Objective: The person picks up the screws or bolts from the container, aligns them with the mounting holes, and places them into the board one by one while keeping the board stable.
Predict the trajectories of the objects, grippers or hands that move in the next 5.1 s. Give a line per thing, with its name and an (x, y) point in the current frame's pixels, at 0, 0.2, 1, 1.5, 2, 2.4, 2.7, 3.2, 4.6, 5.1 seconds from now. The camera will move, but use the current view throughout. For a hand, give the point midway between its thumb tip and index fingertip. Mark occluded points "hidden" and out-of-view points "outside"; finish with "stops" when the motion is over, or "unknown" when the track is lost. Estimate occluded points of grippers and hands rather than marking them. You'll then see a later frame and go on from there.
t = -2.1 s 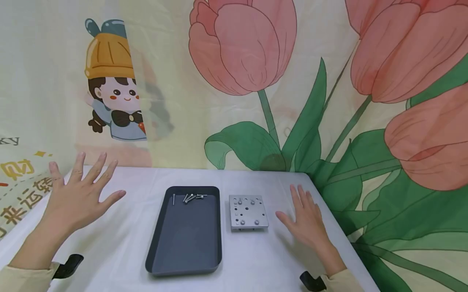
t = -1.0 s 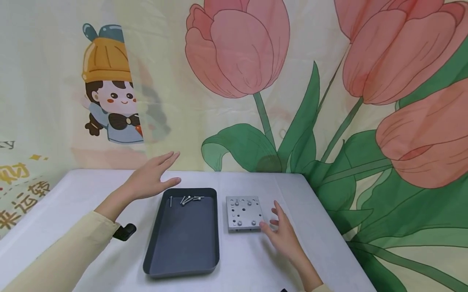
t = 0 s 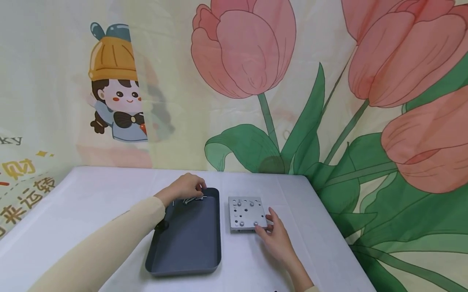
short silver bolt: (199, 199) (199, 199) (202, 199) (204, 199) (204, 197) (206, 194) (207, 191) (220, 187) (254, 198) (257, 199)
left hand: (201, 194) (200, 196) (198, 198) (202, 202) (202, 198) (204, 193) (204, 190) (218, 185) (253, 197) (256, 198)

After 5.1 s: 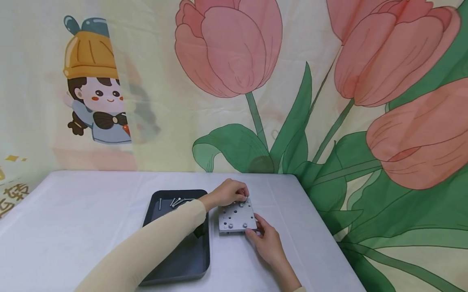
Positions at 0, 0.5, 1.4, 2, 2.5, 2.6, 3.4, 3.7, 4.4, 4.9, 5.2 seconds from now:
thin silver screw: (189, 200) (189, 200) (189, 200) (189, 200) (189, 200) (189, 200) (193, 203) (193, 200) (198, 194) (214, 192) (225, 194)
left hand: (246, 198) (245, 200) (197, 183) (176, 202) (182, 206) (183, 206) (186, 205) (188, 198) (197, 192) (214, 190) (226, 192)

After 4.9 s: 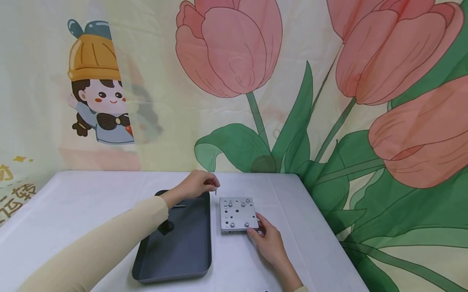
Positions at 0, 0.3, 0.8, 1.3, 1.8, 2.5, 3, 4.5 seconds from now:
thin silver screw: (216, 191) (227, 194) (234, 197) (237, 198) stops
left hand: (215, 189) (227, 192) (235, 195) (238, 196) (238, 196) (236, 198) (234, 197) (168, 209)

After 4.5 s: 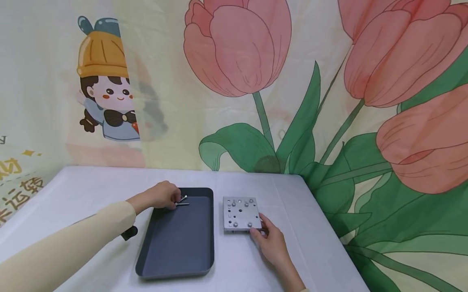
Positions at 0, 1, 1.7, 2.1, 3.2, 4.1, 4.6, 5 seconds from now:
long silver bolt: (183, 204) (184, 200) (188, 199) (197, 193) (229, 194) (229, 196) (229, 199) (229, 201)
left hand: (172, 206) (181, 197) (188, 195) (196, 190) (229, 191) (230, 194) (227, 197) (203, 188)

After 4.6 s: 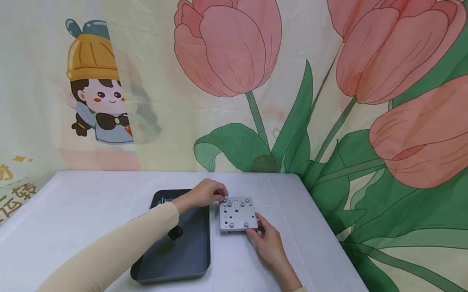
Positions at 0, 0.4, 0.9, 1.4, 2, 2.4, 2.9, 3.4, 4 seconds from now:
long silver bolt: hidden (178, 200) (179, 199) (181, 203) (181, 205) (182, 204) (187, 202) (199, 197) (214, 203)
left hand: (222, 198) (198, 189) (179, 198) (178, 205) (177, 208) (179, 207) (185, 204) (197, 199) (212, 203)

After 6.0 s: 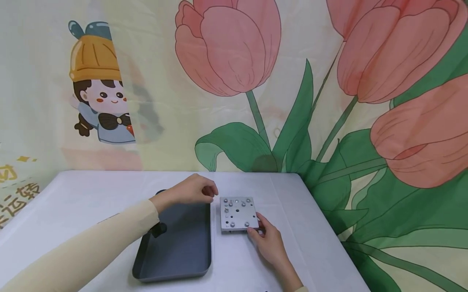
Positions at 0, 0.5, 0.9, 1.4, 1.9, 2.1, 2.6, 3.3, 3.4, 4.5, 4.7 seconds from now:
slender silver screw: (168, 202) (168, 202) (168, 202) (167, 206) (171, 207) (172, 205) (176, 199) (184, 196) (185, 196) (221, 210) (224, 214)
left hand: (212, 199) (173, 194) (164, 201) (164, 203) (164, 205) (166, 203) (171, 198) (180, 193) (182, 193) (219, 210) (223, 213)

